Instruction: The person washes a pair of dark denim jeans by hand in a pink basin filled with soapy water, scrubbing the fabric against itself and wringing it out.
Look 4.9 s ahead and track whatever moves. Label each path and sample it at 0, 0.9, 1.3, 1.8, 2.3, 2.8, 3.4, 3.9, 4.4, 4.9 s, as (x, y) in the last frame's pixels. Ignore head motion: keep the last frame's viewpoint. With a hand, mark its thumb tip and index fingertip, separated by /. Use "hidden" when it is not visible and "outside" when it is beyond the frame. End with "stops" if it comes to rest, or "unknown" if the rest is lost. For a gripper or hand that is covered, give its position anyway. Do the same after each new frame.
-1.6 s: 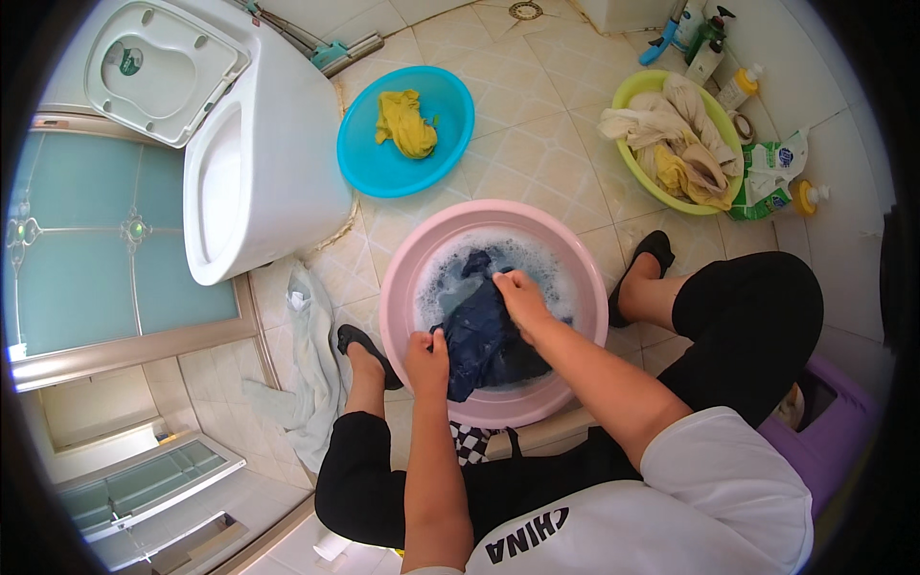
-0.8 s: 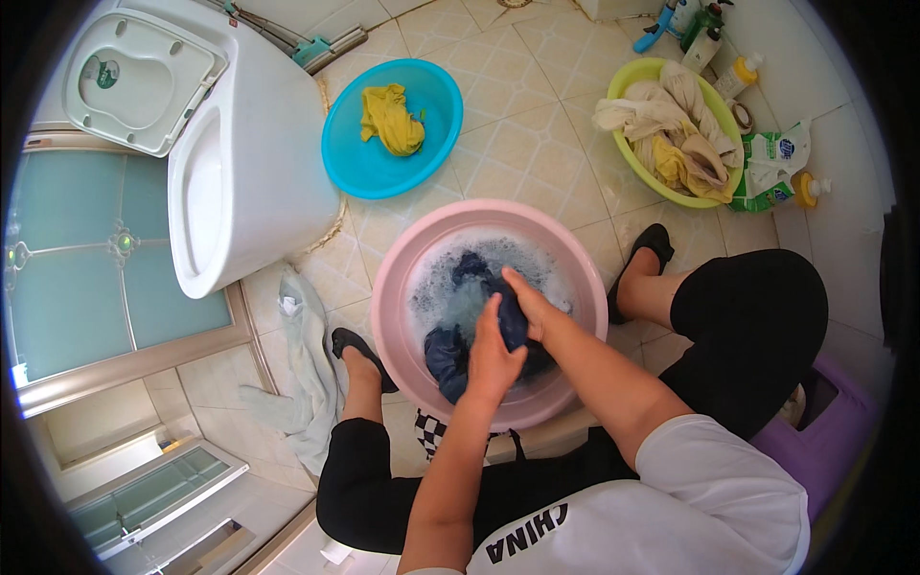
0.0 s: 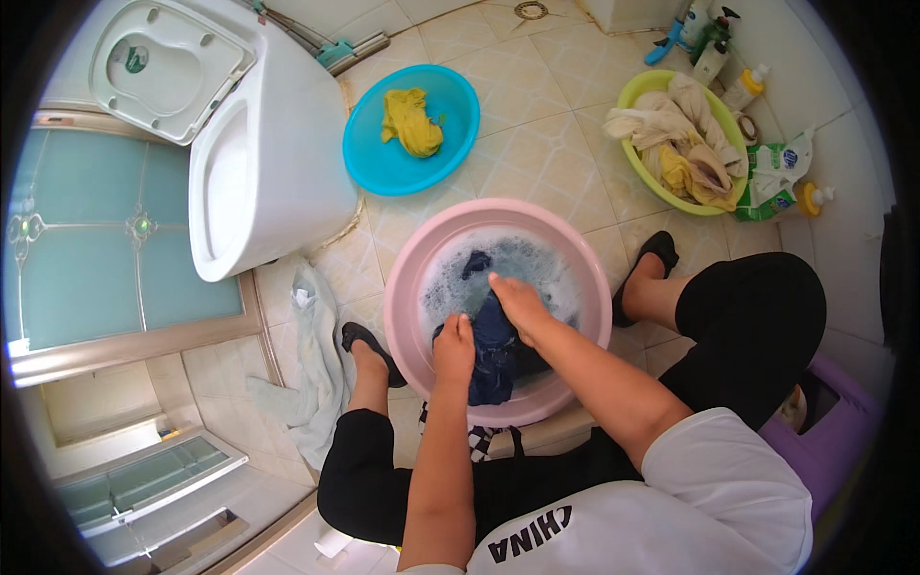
dark blue denim jeans: (492, 349) (479, 346) (499, 361) (492, 365) (498, 373) (489, 362) (479, 350) (485, 339) (497, 337) (500, 333)
left hand: (463, 314)/(462, 319) (550, 340)/(539, 325) (472, 310)/(470, 313) (469, 314)/(468, 325) (465, 325)/(464, 318) (457, 342)/(467, 330) (417, 339)/(416, 328) (431, 345)/(419, 317) (472, 370)/(448, 328) (451, 369)/(440, 360)
right hand: (496, 276)/(490, 290) (515, 269)/(509, 285) (495, 283)/(492, 305) (484, 297)/(478, 317) (480, 307)/(474, 321) (454, 291)/(439, 305) (482, 320)/(470, 300) (512, 284)/(491, 263) (506, 269)/(490, 255) (519, 262)/(504, 251)

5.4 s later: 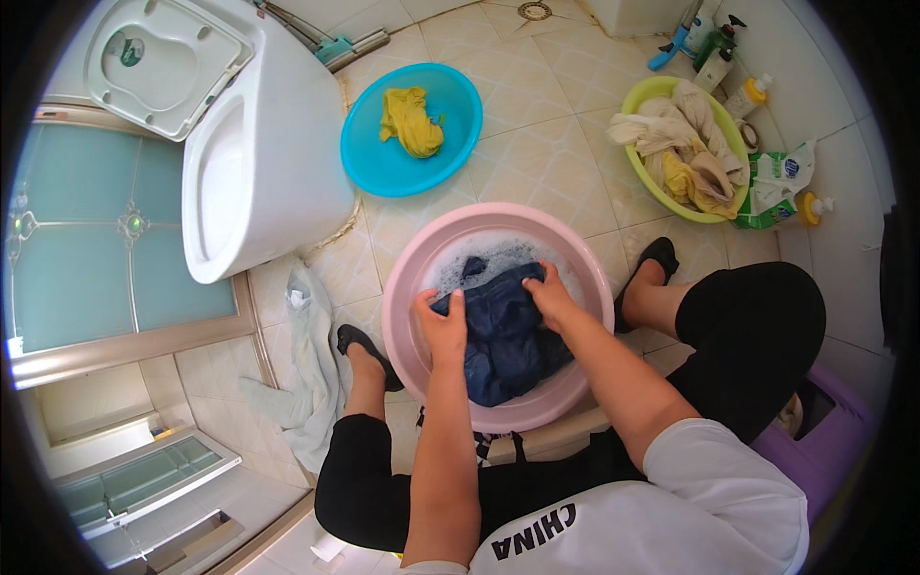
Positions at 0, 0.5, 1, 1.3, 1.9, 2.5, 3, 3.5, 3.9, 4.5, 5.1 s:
dark blue denim jeans: (502, 338) (512, 360) (461, 359) (496, 375) (460, 356) (460, 364) (492, 355) (507, 352) (517, 357) (477, 362) (468, 362)
left hand: (457, 298)/(435, 293) (498, 311)/(484, 304) (533, 328)/(523, 334) (465, 326)/(461, 333) (507, 332)/(512, 322) (491, 338)/(495, 334) (454, 336)/(456, 339) (490, 322)/(479, 314) (512, 317)/(500, 309) (477, 323)/(475, 333) (475, 333)/(471, 327)
right hand: (522, 282)/(532, 265) (517, 297)/(521, 297) (494, 295)/(484, 312) (481, 311)/(474, 330) (488, 302)/(479, 316) (485, 321)/(473, 332) (490, 275)/(486, 289) (514, 314)/(526, 297) (520, 296)/(527, 297) (495, 293)/(489, 311) (492, 289)/(488, 308)

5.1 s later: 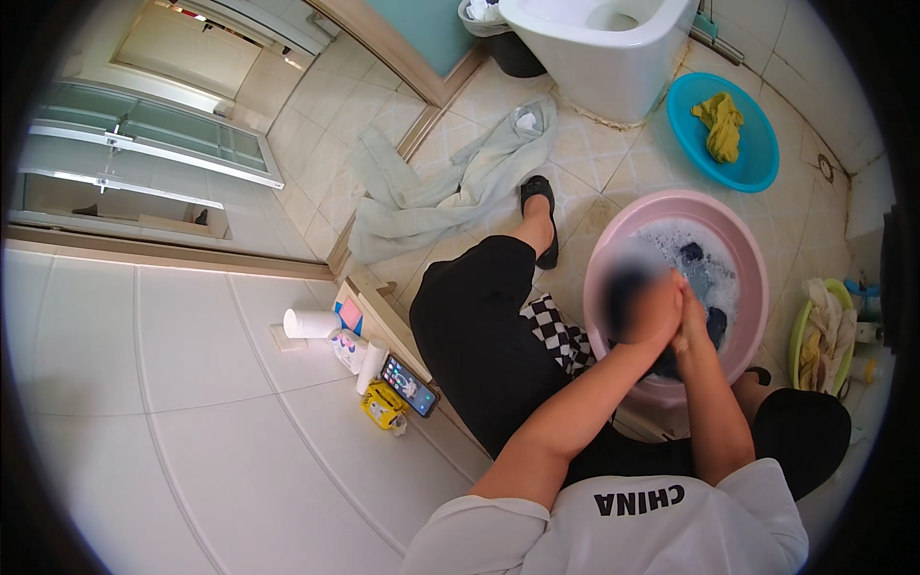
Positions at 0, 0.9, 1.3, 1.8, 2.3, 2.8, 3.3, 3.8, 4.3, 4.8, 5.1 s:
dark blue denim jeans: (630, 305) (628, 293) (635, 294) (666, 320) (677, 312) (668, 309) (669, 299) (674, 302) (678, 311) (700, 295) (714, 300)
left hand: (679, 292)/(680, 286) (680, 298)/(684, 299) (676, 297)/(679, 298) (642, 263)/(637, 264) (634, 282)/(629, 263) (628, 263)/(632, 227) (612, 251)/(615, 234) (605, 255)/(616, 234) (630, 253)/(641, 238) (663, 277)/(669, 287) (664, 308)/(658, 306)
right hand: (686, 280)/(670, 287) (682, 291)/(669, 300) (683, 288)/(667, 290) (733, 270)/(724, 285) (751, 270)/(742, 285) (709, 298)/(712, 294) (725, 277)/(722, 284) (740, 268)/(727, 276) (725, 279)/(717, 268) (749, 274)/(732, 268) (774, 266)/(767, 262)

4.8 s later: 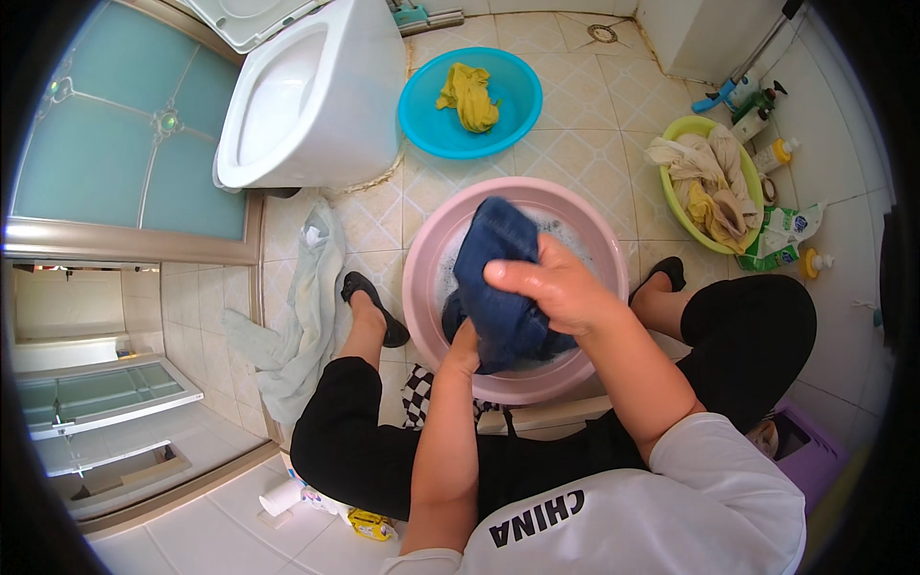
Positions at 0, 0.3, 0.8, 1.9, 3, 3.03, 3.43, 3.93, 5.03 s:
dark blue denim jeans: (503, 295) (532, 279) (524, 303) (497, 315) (524, 321) (529, 317) (502, 308) (510, 314) (506, 319)
left hand: (475, 295)/(496, 290) (485, 326)/(496, 316) (497, 322)/(501, 280) (572, 307)/(557, 300) (508, 298)/(500, 280) (515, 296)/(509, 277) (577, 320)/(569, 308) (490, 274)/(484, 283) (584, 325)/(573, 314)
right hand: (495, 267)/(483, 270) (567, 199)/(563, 197) (542, 297)/(543, 255) (542, 249)/(523, 266) (537, 284)/(553, 277) (533, 278)/(553, 274) (545, 244)/(520, 255) (517, 265)/(511, 273) (558, 249)/(532, 271)

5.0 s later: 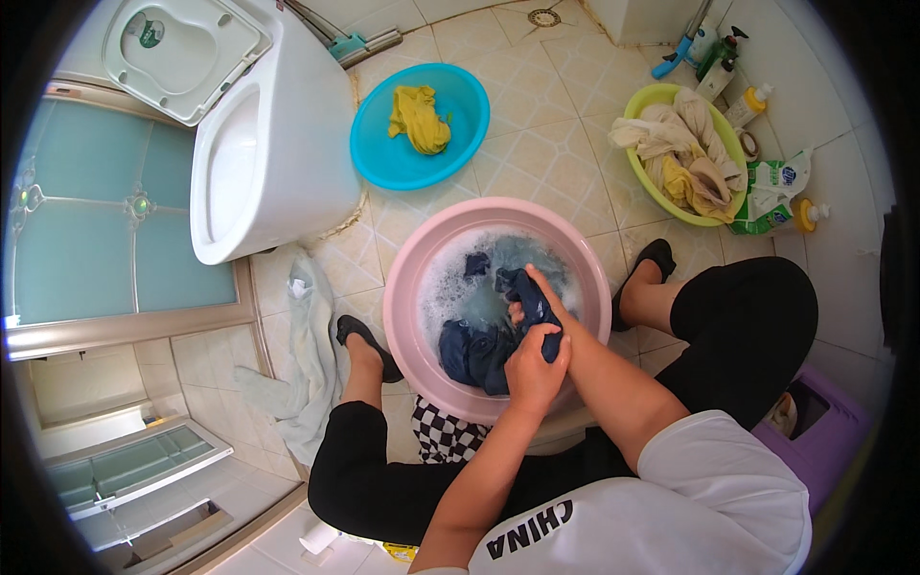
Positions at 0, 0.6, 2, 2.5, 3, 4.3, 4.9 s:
dark blue denim jeans: (489, 345) (496, 330) (461, 350) (478, 348) (476, 347) (493, 335) (509, 351)
left hand: (566, 340)/(553, 330) (465, 303)/(464, 313) (506, 306)/(495, 312) (549, 337)/(544, 321) (539, 328)/(541, 320) (553, 330)/(539, 301) (496, 301)/(486, 304)
right hand: (531, 262)/(510, 288) (495, 281)/(493, 288) (498, 289)/(495, 296) (508, 276)/(506, 297) (502, 288)/(496, 301) (540, 258)/(533, 261) (498, 286)/(497, 289)

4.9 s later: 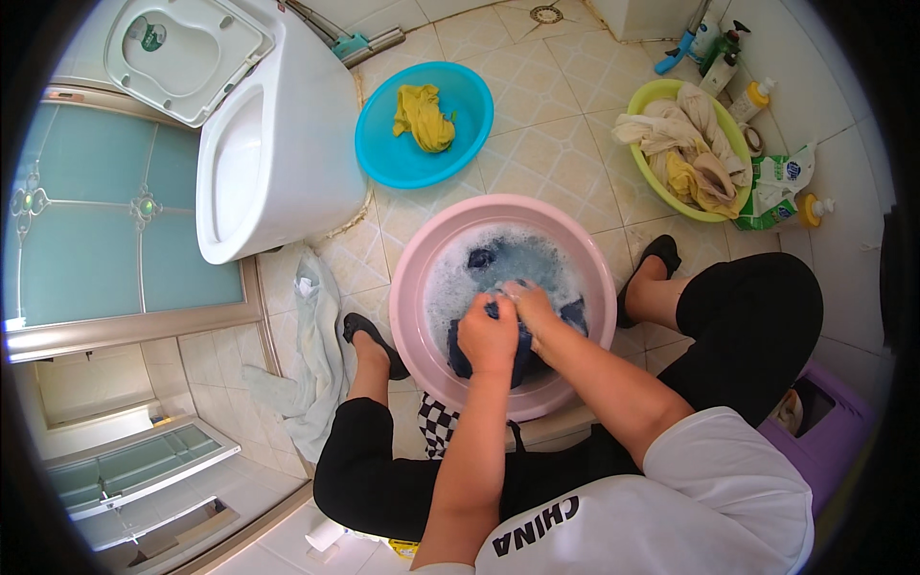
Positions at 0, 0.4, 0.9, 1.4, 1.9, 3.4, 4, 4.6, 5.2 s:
dark blue denim jeans: (515, 348) (508, 318) (520, 344) (479, 340) (492, 337) (498, 350) (511, 351) (512, 317) (486, 334)
left hand: (501, 298)/(491, 301) (477, 314)/(460, 296) (509, 312)/(500, 297) (542, 317)/(533, 320) (449, 310)/(451, 319) (465, 305)/(463, 309) (481, 295)/(476, 303) (491, 320)/(477, 294) (541, 316)/(533, 303)
right hand: (504, 283)/(502, 285) (530, 287)/(534, 258) (513, 278)/(526, 273) (500, 272)/(500, 284) (479, 281)/(489, 275) (483, 300)/(488, 305) (498, 284)/(489, 290) (532, 298)/(535, 261) (524, 262)/(534, 271)

